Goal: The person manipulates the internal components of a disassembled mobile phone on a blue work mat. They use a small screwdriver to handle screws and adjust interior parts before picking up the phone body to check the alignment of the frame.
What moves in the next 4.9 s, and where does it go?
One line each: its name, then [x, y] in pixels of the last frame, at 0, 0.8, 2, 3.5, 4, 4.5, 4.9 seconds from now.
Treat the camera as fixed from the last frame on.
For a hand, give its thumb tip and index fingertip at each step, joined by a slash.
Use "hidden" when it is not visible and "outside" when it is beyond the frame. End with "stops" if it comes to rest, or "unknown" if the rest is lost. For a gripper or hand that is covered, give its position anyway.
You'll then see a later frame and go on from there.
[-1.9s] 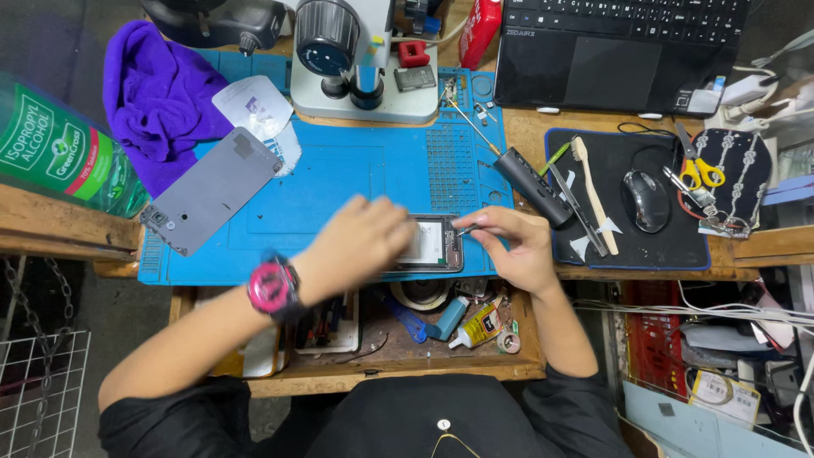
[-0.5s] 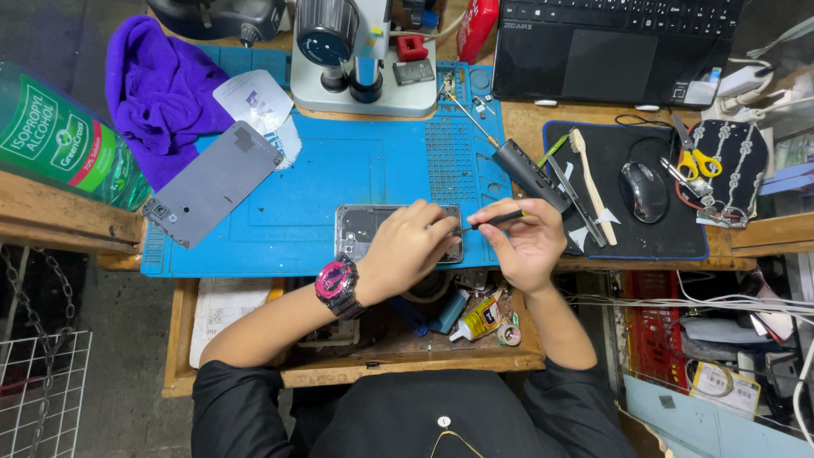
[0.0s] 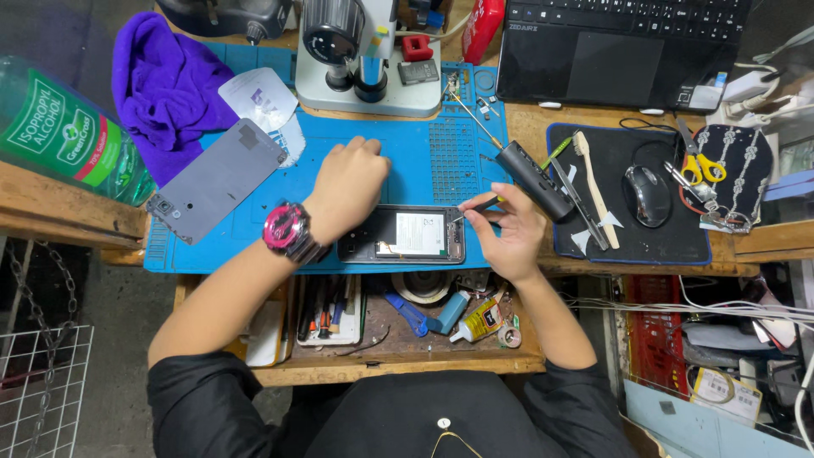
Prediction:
small black screwdriver with yellow cap: [478, 209] [465, 208] [462, 208] [498, 208] [472, 218] [471, 218] [458, 230]
left hand: [370, 176]/[379, 175] [408, 234]/[407, 227] [416, 253]/[422, 241] [442, 223]/[441, 219] [389, 169]/[386, 164] [386, 174]/[388, 166] [394, 174]/[384, 172]
right hand: [469, 212]/[495, 180] [452, 218]/[462, 194] [447, 219]/[462, 189] [492, 208]/[535, 186] [463, 220]/[482, 196] [460, 219]/[480, 197] [448, 235]/[448, 223]

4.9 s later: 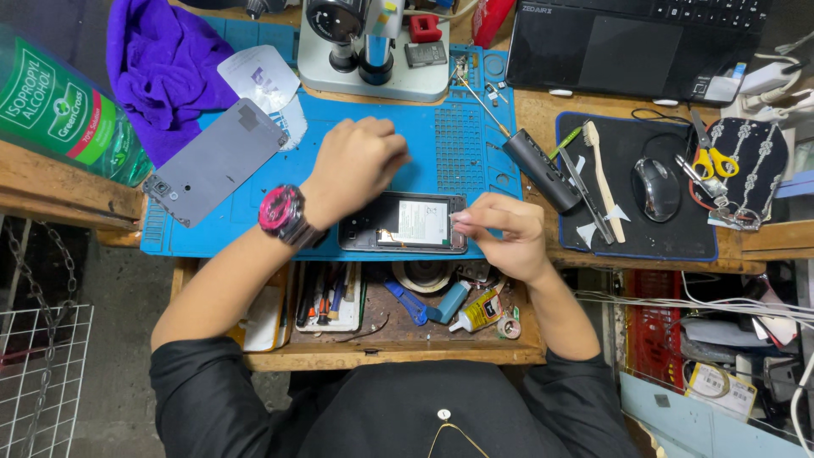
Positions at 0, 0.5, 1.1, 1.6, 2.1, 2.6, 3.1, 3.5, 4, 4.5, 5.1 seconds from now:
small black screwdriver with yellow cap: [468, 223] [466, 220] [470, 211] [466, 222] [476, 215] [469, 214] [511, 217] [522, 208] [498, 211] [500, 212] [486, 219]
left hand: [404, 162]/[395, 160] [410, 277]/[432, 248] [422, 269]/[435, 246] [425, 263]/[435, 247] [432, 270]/[441, 249] [439, 241]/[445, 220] [438, 226]/[436, 209] [443, 220]/[444, 213] [394, 151]/[391, 141] [384, 153]/[383, 147] [405, 268]/[414, 235]
right hand: [458, 227]/[459, 215] [464, 230]/[465, 215] [456, 223]/[470, 190] [449, 240]/[469, 211] [460, 223]/[482, 195] [457, 222]/[473, 196] [495, 216]/[547, 205] [508, 204]/[557, 190] [486, 212]/[516, 185] [484, 214]/[504, 187] [477, 220]/[500, 196]

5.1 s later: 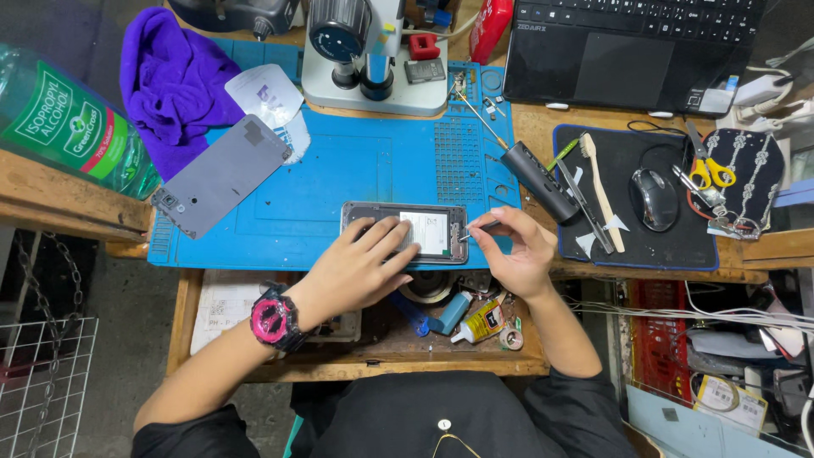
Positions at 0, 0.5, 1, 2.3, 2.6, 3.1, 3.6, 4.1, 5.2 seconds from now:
small black screwdriver with yellow cap: [483, 228] [469, 235] [467, 232] [491, 232] [522, 221] [516, 221] [489, 238] [480, 247] [473, 252]
left hand: [405, 278]/[413, 245] [399, 272]/[408, 248] [397, 271]/[408, 248] [424, 270]/[427, 240] [442, 253]/[450, 242] [450, 244]/[454, 238] [414, 186]/[429, 169] [381, 144]/[389, 136] [420, 282]/[431, 262]
right hand: [475, 230]/[496, 206] [461, 238]/[463, 224] [470, 235]/[473, 208] [474, 237]/[514, 214] [507, 220]/[546, 197] [504, 223]/[546, 196] [477, 243]/[502, 214] [469, 253]/[489, 235] [466, 261]/[484, 241]

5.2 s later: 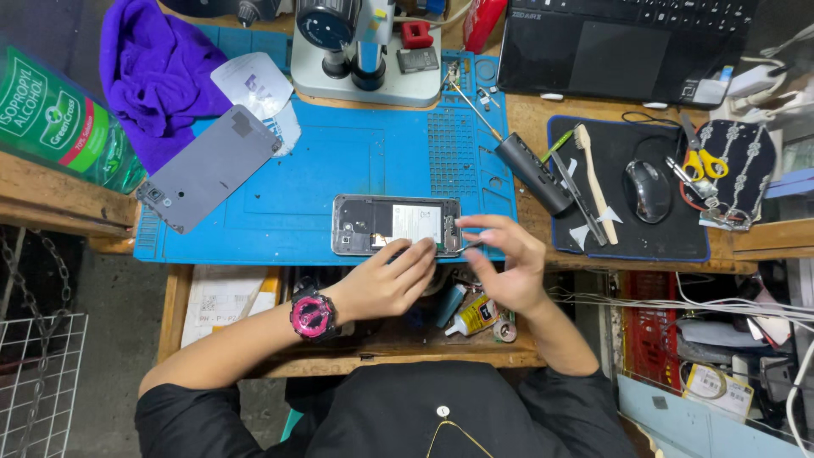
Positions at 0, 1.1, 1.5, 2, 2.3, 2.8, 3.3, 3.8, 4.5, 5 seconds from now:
small black screwdriver with yellow cap: [472, 246] [475, 239] [479, 239] [525, 235] [521, 238] [499, 235] [483, 233] [472, 240] [464, 241] [458, 243]
left hand: [419, 276]/[430, 256] [430, 274]/[433, 261] [447, 261]/[450, 241] [461, 255]/[456, 244] [447, 257]/[449, 244] [387, 161]/[382, 151] [363, 155]/[369, 143] [411, 271]/[426, 248] [419, 271]/[434, 248] [418, 270]/[432, 249]
right hand: [465, 254]/[483, 234] [471, 244]/[475, 225] [471, 244]/[494, 222] [513, 235]/[566, 215] [511, 239]/[557, 218] [492, 238]/[526, 211] [470, 237]/[501, 207] [459, 243]/[487, 227] [463, 258]/[478, 230] [455, 267]/[467, 234]

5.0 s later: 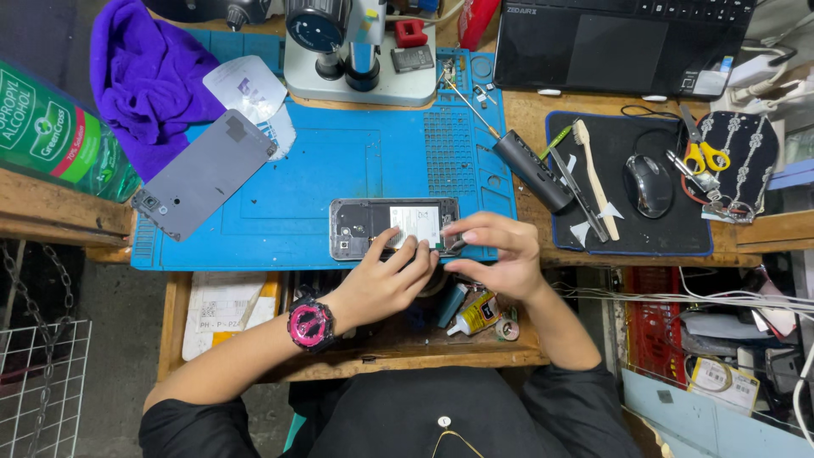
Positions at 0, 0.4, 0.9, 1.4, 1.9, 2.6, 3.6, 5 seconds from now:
small black screwdriver with yellow cap: [457, 244] [458, 242] [459, 244] [462, 243] [465, 243] [500, 247] [485, 234] [374, 241]
left hand: [417, 272]/[431, 251] [418, 272]/[430, 252] [433, 264]/[435, 249] [440, 261]/[443, 243] [447, 258]/[449, 245] [445, 256]/[446, 245] [378, 144]/[373, 128] [351, 262]/[339, 194]
right hand: [454, 268]/[466, 236] [457, 246]/[459, 226] [463, 253]/[469, 233] [451, 260]/[470, 232] [454, 250]/[473, 234] [486, 249]/[519, 242] [478, 236]/[509, 219] [365, 250]/[365, 230]

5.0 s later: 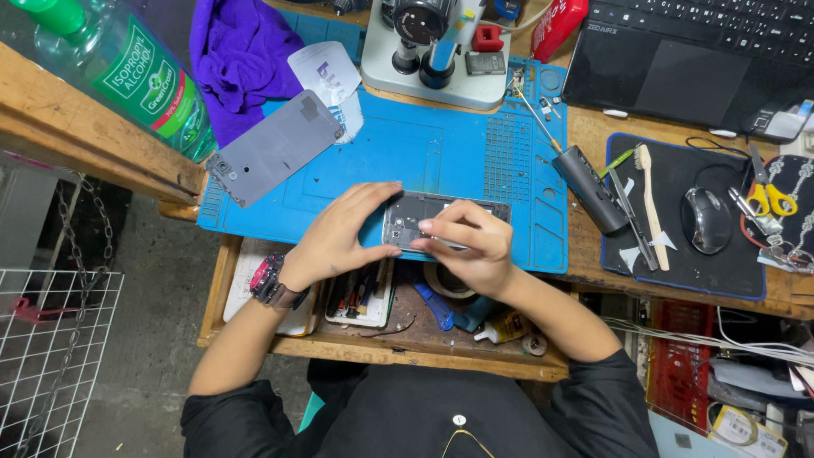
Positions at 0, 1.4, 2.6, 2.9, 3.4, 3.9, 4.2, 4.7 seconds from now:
small black screwdriver with yellow cap: [430, 237] [425, 232] [451, 230] [501, 218] [512, 205] [446, 196] [442, 197] [429, 204]
left hand: [398, 253]/[399, 186] [400, 252]/[403, 203] [416, 251]/[412, 240] [407, 250]/[415, 230] [432, 150]/[435, 133] [425, 151]/[424, 144] [403, 175]/[408, 165] [406, 256]/[402, 187]
right hand: [417, 244]/[424, 225] [423, 243]/[415, 222] [443, 239]/[462, 218] [492, 225]/[527, 202] [505, 207]/[544, 183] [440, 201]/[448, 173] [436, 202]/[445, 175] [420, 207]/[423, 188]

